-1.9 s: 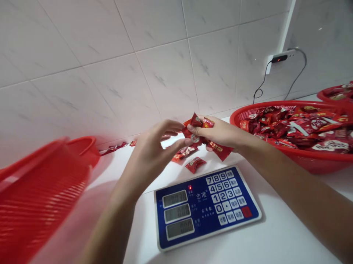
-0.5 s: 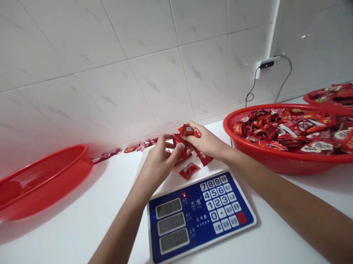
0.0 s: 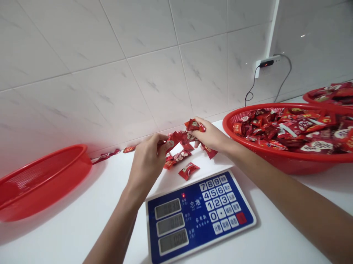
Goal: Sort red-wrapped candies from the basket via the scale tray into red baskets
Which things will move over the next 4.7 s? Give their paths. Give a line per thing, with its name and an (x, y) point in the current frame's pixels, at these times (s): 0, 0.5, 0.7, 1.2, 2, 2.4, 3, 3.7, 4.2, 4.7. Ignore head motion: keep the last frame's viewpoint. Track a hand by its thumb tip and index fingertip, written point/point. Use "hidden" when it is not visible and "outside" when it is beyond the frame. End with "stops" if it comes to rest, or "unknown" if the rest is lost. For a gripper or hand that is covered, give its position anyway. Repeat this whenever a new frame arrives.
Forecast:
handful of red-wrapped candies: (201, 139) (200, 141) (201, 142) (206, 133) (203, 145) (206, 141) (213, 141) (207, 153) (210, 142) (207, 147)
small red-orange candy: (170, 142) (173, 157) (173, 157) (173, 157) hidden hidden hidden hidden hidden hidden
dark red candy with white label: (188, 137) (182, 140) (178, 138) (177, 138) (183, 158) stops
orange-red candy with yellow print: hidden hidden hidden hidden (172, 133) (178, 138) (176, 151) stops
small dark red candy: (192, 125) (190, 128) (190, 125) (196, 116) (185, 127) (188, 124) (192, 123) (177, 138) (170, 131) (179, 147)
left hand: (167, 142)/(170, 143) (182, 143)/(181, 145) (176, 141)/(173, 142) (174, 142)/(170, 141) (183, 141)/(179, 146) (179, 142)/(174, 132) (168, 143)/(161, 135) (181, 143)/(179, 132) (167, 136)/(168, 142) (173, 140)/(168, 140)
right hand: (189, 133)/(190, 130) (181, 137)/(185, 134) (180, 129)/(184, 130) (186, 119)/(191, 125) (177, 139)/(182, 143) (177, 138)/(187, 140) (186, 122)/(193, 129) (168, 139)/(181, 147) (186, 108)/(185, 124) (184, 126)/(178, 132)

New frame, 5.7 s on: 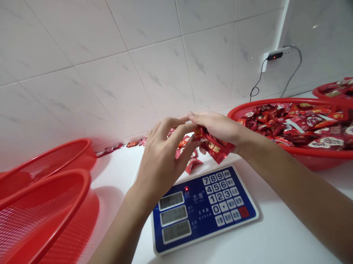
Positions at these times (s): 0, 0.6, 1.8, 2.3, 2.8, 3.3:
handful of red-wrapped candies: (213, 144) hidden (226, 112) (222, 118) (345, 65) (306, 82)
small red candy with pale emblem: (193, 166) (191, 165) (189, 107) (199, 161) (202, 163) hidden
left hand: (196, 140)/(201, 128) (171, 131)/(174, 130) (171, 130)/(174, 130) (168, 129)/(170, 129) (207, 158)/(195, 135) (198, 150)/(199, 145)
right hand: (185, 114)/(174, 127) (189, 161)/(188, 156) (186, 112)/(184, 111) (189, 113)/(186, 115) outside (278, 27)/(268, 33)

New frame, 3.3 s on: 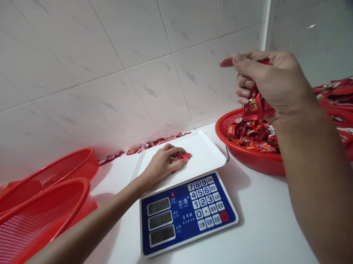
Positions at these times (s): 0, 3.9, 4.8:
small red and gold candy: hidden (188, 122) (161, 142)
left hand: (185, 158)/(187, 153) (162, 144)/(161, 135) (164, 145)/(164, 140)
right hand: (228, 60)/(222, 64) (183, 108)/(175, 106) (156, 129)/(148, 133)

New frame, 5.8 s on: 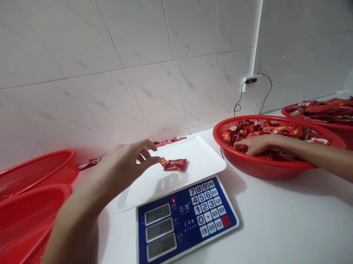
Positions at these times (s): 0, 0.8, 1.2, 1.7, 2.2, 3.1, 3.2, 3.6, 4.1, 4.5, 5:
handful of red and orange candies: hidden (181, 149) (189, 156) (190, 154) (187, 145) (189, 138) (190, 139) (189, 142) hidden hidden hidden
slim orange-red candy: hidden (168, 144) (172, 150) (172, 147) (172, 151) (171, 158) (171, 158) hidden hidden hidden hidden
shiny red candy with gold label: hidden hidden hidden hidden (174, 144) (171, 143) (172, 145) (172, 148) (170, 159) stops
bright red candy with yellow lettering: hidden hidden hidden hidden hidden hidden hidden hidden (198, 140) (182, 144) (176, 140)
left hand: (160, 157)/(155, 153) (173, 152)/(170, 139) (169, 148)/(170, 153) (172, 147)/(168, 154) (177, 149)/(176, 147) (166, 138)/(167, 140) (173, 145)/(169, 149) (169, 150)/(168, 155) (166, 149)/(163, 146) (184, 147)/(182, 152) (183, 147)/(180, 148)

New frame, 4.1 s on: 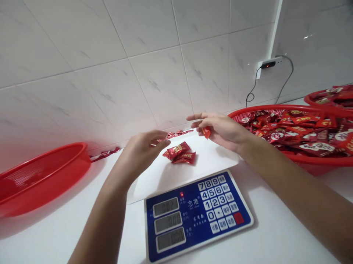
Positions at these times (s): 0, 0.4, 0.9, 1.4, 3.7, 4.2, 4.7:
bright red candy with yellow lettering: (207, 132) (190, 136) (184, 131) (185, 143) (179, 149) stops
handful of red and white candies: hidden hidden hidden hidden (261, 116) (240, 115) (220, 114)
left hand: (173, 141)/(170, 138) (193, 138)/(191, 143) (193, 138)/(189, 139) (181, 142)/(180, 140) unknown
right hand: (199, 130)/(188, 120) (181, 134)/(165, 122) (179, 125)/(165, 118) (186, 138)/(178, 133) (244, 102)/(246, 107) unknown

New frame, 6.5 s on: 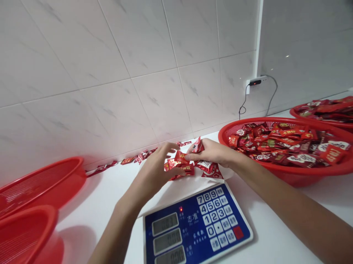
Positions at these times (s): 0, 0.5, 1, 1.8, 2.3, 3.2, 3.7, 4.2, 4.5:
handful of red and white candies: (205, 160) (204, 161) (198, 165) (196, 166) (196, 166) (211, 162) stops
small orange and gold candy: (181, 157) (180, 162) hidden hidden hidden (175, 165) hidden hidden hidden
red candy with black and white print: (197, 145) (196, 147) (190, 154) (188, 159) (188, 158) (174, 154) (175, 164) stops
left hand: (184, 163)/(182, 153) (182, 162)/(181, 161) (198, 160)/(190, 163) (192, 162)/(192, 168) (191, 161)/(190, 169) (164, 157)/(169, 158) (166, 169)/(172, 162) (162, 165)/(165, 158) (162, 165)/(166, 159)
right hand: (182, 161)/(188, 162) (184, 161)/(185, 160) (191, 161)/(189, 164) (183, 165)/(185, 167) (186, 162)/(181, 165) (191, 153)/(187, 145) (192, 148)/(188, 142) stops

